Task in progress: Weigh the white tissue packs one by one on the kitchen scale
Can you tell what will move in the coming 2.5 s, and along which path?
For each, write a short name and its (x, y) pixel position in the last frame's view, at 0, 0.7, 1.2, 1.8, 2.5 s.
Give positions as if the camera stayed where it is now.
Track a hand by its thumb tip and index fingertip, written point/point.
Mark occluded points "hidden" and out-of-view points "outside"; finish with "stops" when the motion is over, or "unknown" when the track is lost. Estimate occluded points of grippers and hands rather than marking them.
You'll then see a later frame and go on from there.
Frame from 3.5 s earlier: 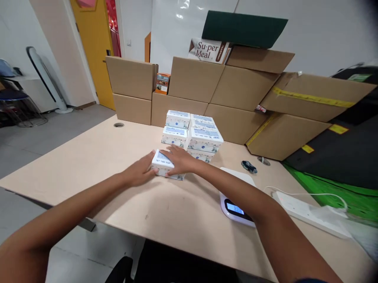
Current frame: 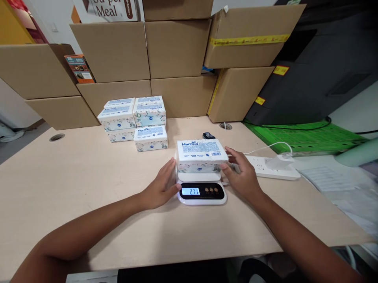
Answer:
right hand: (218, 163)/(222, 148) (234, 157)/(231, 143) (240, 155)/(236, 141) (242, 153)/(238, 141) (243, 153)/(240, 140)

